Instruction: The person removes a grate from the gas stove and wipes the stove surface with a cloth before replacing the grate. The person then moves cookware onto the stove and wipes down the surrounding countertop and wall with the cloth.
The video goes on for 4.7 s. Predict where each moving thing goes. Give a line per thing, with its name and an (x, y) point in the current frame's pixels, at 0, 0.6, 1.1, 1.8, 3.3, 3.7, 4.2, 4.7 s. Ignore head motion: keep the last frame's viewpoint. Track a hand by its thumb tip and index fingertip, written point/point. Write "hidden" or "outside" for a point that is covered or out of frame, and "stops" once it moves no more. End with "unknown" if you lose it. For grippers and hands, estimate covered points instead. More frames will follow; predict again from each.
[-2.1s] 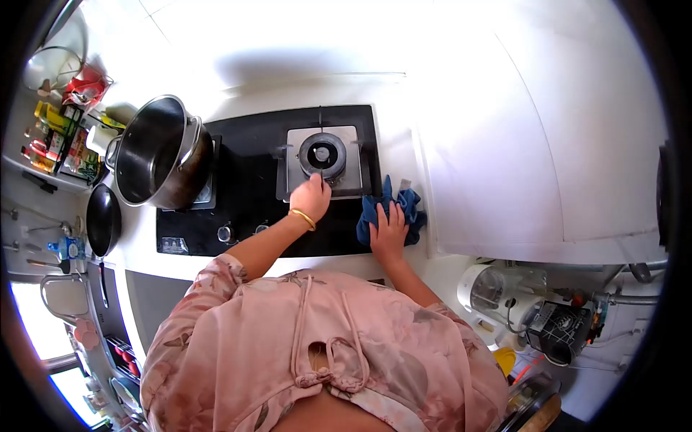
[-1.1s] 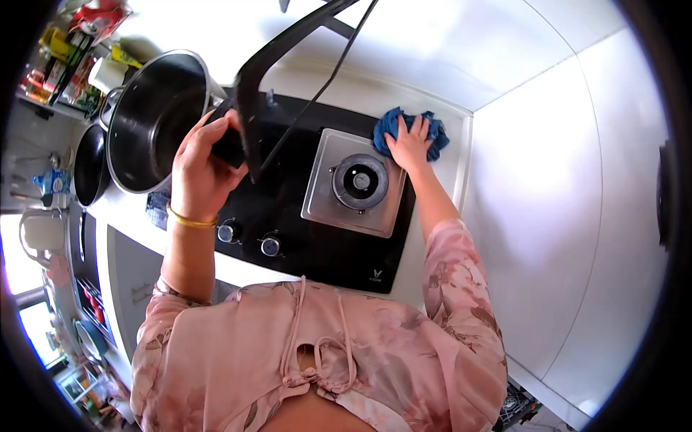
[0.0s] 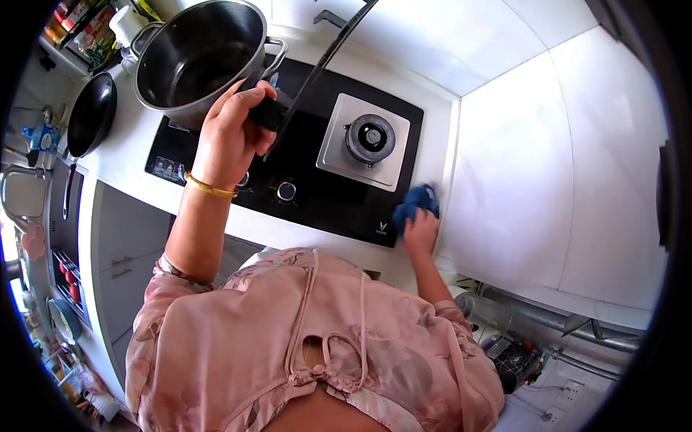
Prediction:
black square burner grate: (314, 70) (341, 71) (351, 53) (341, 67) (357, 92) (350, 78) (343, 68) (330, 61)
blue cloth: (416, 207) (380, 184) (355, 94) (424, 167) (372, 176) (408, 149) (333, 103) (316, 85)
left hand: (252, 90)/(270, 94) (269, 98)/(283, 102) (285, 79)/(299, 83) (297, 76)/(306, 86) (299, 106)/(308, 114) (295, 100)/(302, 107) (295, 87)/(301, 93) (287, 86)/(293, 92)
right hand: (407, 220)/(418, 208) (367, 196)/(379, 177) (343, 116)/(343, 107) (412, 188)/(421, 181) (356, 181)/(370, 174) (402, 152)/(406, 136) (320, 119)/(310, 104) (299, 95)/(301, 80)

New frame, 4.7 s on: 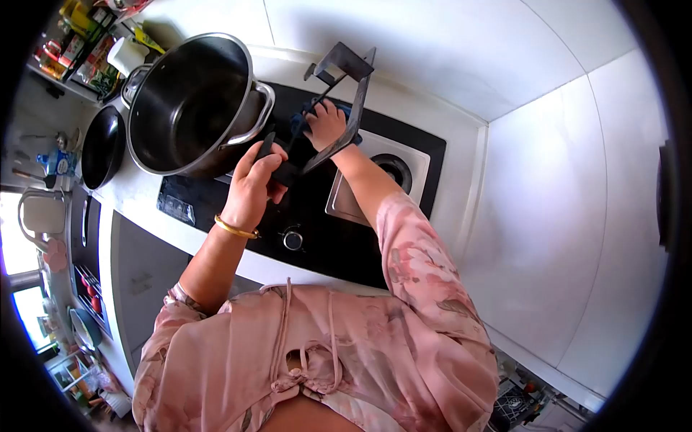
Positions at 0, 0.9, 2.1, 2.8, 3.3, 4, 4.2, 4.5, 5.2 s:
black square burner grate: (322, 117) (310, 140) (342, 162) (400, 151) (353, 125) (343, 113) (345, 116) (349, 114) (353, 111)
blue cloth: (324, 119) (392, 130) (442, 176) (422, 145) (411, 244) (353, 222) (364, 229) (358, 231) (333, 219)
left hand: (272, 154)/(281, 158) (261, 176)/(271, 178) (284, 187)/(293, 194) (354, 167)/(357, 173) (318, 125)/(325, 134) (310, 117)/(320, 124) (307, 120)/(318, 129) (309, 119)/(321, 127) (314, 116)/(324, 125)
right hand: (307, 131)/(307, 115) (376, 136)/(384, 121) (437, 173)/(439, 159) (405, 157)/(407, 147) (394, 243)/(401, 230) (333, 221)/(343, 207) (346, 226)/(359, 211) (340, 233)/(351, 215) (318, 234)/(326, 214)

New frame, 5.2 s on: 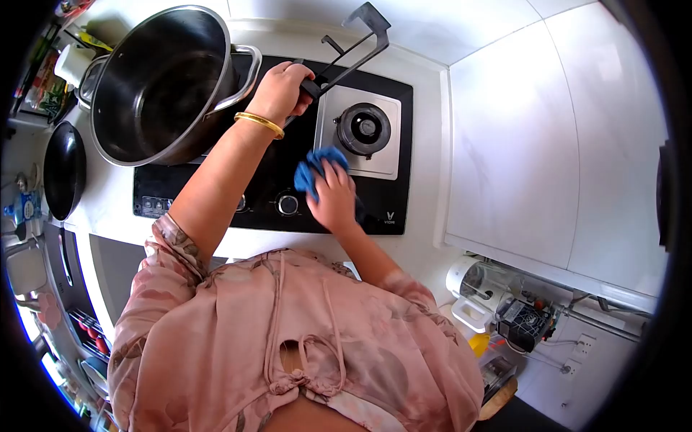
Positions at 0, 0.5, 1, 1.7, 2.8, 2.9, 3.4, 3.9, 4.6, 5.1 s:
black square burner grate: (339, 59) (349, 66) (362, 85) (367, 101) (359, 132) stops
blue cloth: (323, 174) (410, 172) (371, 184) (387, 197) (424, 232) (419, 209) (400, 208) (320, 213) (240, 167) (232, 163)
left hand: (303, 67)/(312, 76) (313, 77)/(320, 85) (333, 97)/(336, 105) (345, 111)/(340, 117) (365, 174)/(356, 168) (369, 174)/(361, 168) (367, 186)/(356, 163) (195, 210)/(193, 199) (189, 226)/(183, 214) (197, 235)/(187, 215)
right hand: (312, 193)/(316, 170) (400, 175)/(404, 164) (342, 182)/(351, 177) (366, 200)/(376, 192) (415, 236)/(420, 223) (409, 213)/(417, 201) (381, 212)/(394, 198) (331, 224)/(332, 203) (291, 140)/(299, 126) (246, 168)/(248, 143)

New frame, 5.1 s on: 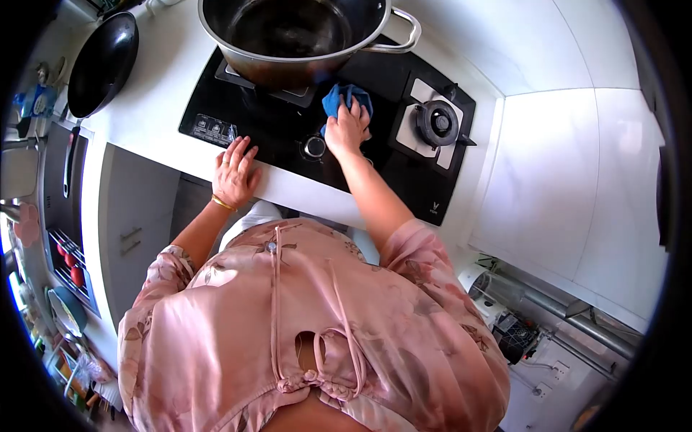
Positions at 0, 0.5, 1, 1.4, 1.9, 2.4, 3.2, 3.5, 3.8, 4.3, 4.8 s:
blue cloth: (347, 106) (349, 144) (435, 236) (395, 221) (450, 258) (450, 292) (445, 291) (457, 276) stops
large steel pot with two handles: (294, 24) (294, 24) (294, 24) (294, 24) (294, 24) (294, 24) (294, 24) (294, 7) (305, 3) (483, 83) (487, 121)
left hand: (256, 171)/(255, 147) (254, 170)/(256, 148) (255, 168)/(257, 147) (256, 170)/(257, 147) (255, 167)/(257, 146) (262, 159)/(264, 137) outside outside outside (451, 45)/(441, 28) (474, 102)/(475, 76)
right hand: (332, 120)/(341, 97) (324, 155)/(344, 131) (418, 241)/(431, 231) (360, 225)/(371, 221) (438, 251)/(442, 253) (439, 286)/(444, 287) (442, 288)/(457, 290) (440, 156)/(436, 146) (409, 40)/(394, 39) (549, 167)/(535, 156) (538, 184)/(523, 175)

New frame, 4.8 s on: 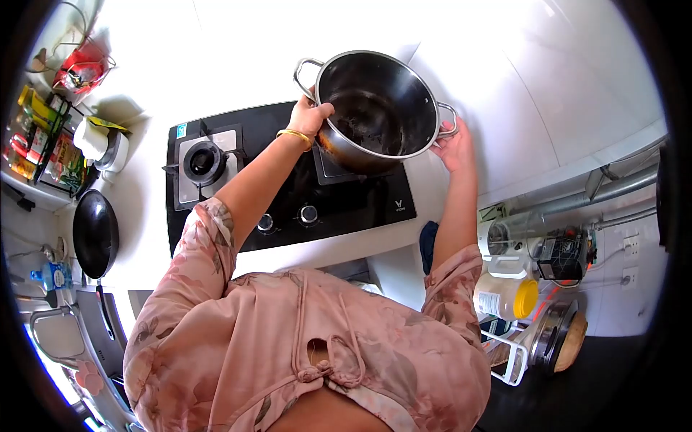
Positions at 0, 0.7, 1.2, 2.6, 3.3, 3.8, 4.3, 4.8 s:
blue cloth: (429, 243) (402, 241) (213, 124) (251, 93) (140, 135) (131, 141) (121, 159) (131, 137)
large steel pot with two handles: (374, 109) (354, 98) stops
left hand: (333, 110)/(327, 89) (167, 158)/(160, 153) unknown
right hand: (457, 117)/(441, 122) (424, 234)/(432, 233) (262, 151)/(269, 134) (283, 93)/(288, 84) (155, 140)/(152, 133) (159, 140)/(160, 132) (161, 146)/(161, 143) (163, 124)/(164, 121)

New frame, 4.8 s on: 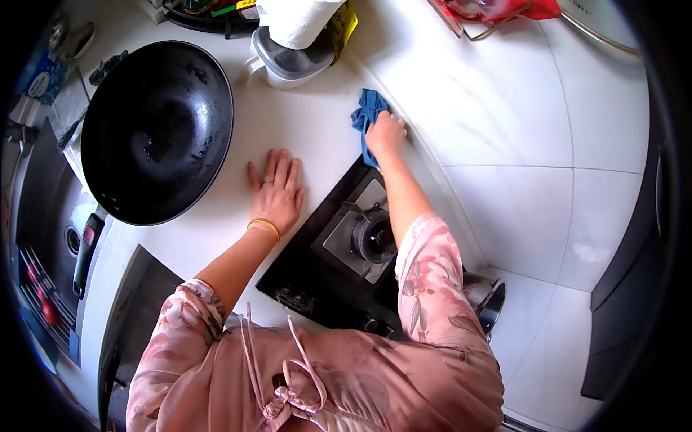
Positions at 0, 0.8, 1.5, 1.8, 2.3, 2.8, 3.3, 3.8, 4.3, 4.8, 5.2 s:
blue cloth: (371, 121) (348, 138) (355, 103) (353, 107) (355, 93) (317, 133) (317, 120) (361, 148) (403, 168) (428, 221) (424, 263)
left hand: (301, 189)/(293, 160) (296, 186)/(292, 159) (295, 185)/(292, 159) (297, 185)/(292, 157) (298, 189)/(293, 161) (297, 189)/(293, 162) (297, 187)/(289, 157) (299, 185)/(287, 154) (300, 186)/(291, 155) (304, 185)/(292, 156) (352, 270)/(339, 254)
right hand: (378, 125)/(379, 121) (343, 140)/(354, 143) (341, 108)/(348, 96) (347, 111)/(349, 102) (342, 103)/(345, 95) (318, 153)/(311, 137) (317, 128)/(313, 114) (375, 140)/(371, 124) (403, 172)/(405, 161) (431, 218)/(434, 208) (429, 266)/(434, 261)

